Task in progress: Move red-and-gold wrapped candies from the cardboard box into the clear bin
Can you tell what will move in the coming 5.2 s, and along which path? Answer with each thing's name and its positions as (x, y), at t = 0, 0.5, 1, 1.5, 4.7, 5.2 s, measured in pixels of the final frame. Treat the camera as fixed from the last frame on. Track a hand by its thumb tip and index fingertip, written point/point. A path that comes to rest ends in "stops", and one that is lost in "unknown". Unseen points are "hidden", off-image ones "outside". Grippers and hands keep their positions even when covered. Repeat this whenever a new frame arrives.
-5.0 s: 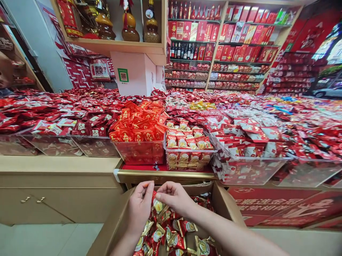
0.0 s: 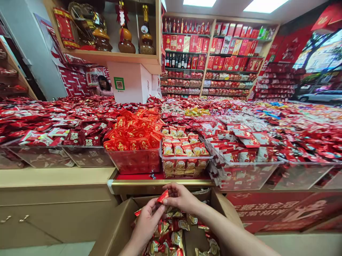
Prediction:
red-and-gold wrapped candy: (162, 198) (164, 206) (159, 202) (157, 214) hidden hidden
left hand: (165, 203)/(167, 198) (164, 209)/(163, 205) (158, 207)/(158, 201) (157, 214)/(156, 201) unknown
right hand: (163, 202)/(163, 190) (165, 193)/(170, 202) (159, 208)/(163, 200) (163, 213)/(158, 196) (178, 127)/(177, 126) (179, 240)/(175, 242)

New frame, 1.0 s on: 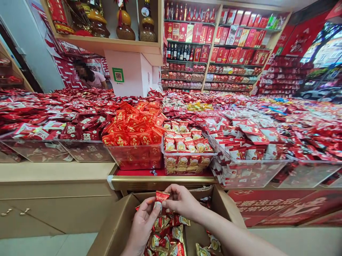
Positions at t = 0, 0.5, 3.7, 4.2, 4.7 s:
red-and-gold wrapped candy: (160, 200) (158, 212) hidden hidden hidden
right hand: (160, 206)/(165, 197) (165, 211)/(159, 194) (181, 122)/(179, 121) (179, 235)/(175, 237) (159, 232)/(159, 223)

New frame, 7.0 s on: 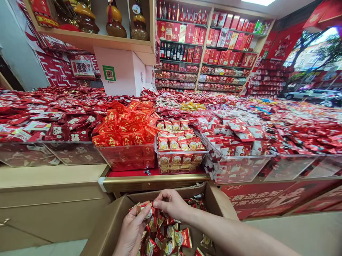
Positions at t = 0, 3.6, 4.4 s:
red-and-gold wrapped candy: hidden (157, 225) (160, 203)
left hand: (150, 208)/(151, 203) (163, 226)/(159, 218) (149, 214)/(147, 201)
right hand: (151, 208)/(156, 207) (167, 233)/(166, 235) (159, 210)/(159, 205)

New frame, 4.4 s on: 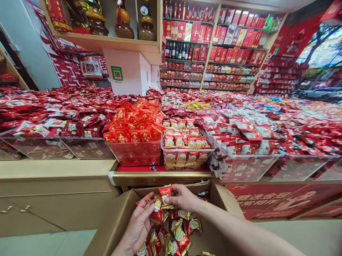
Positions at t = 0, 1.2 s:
red-and-gold wrapped candy: (166, 196) (162, 202)
left hand: (155, 205)/(153, 194) (158, 201)/(167, 199)
right hand: (164, 202)/(164, 198) (169, 196)/(166, 193)

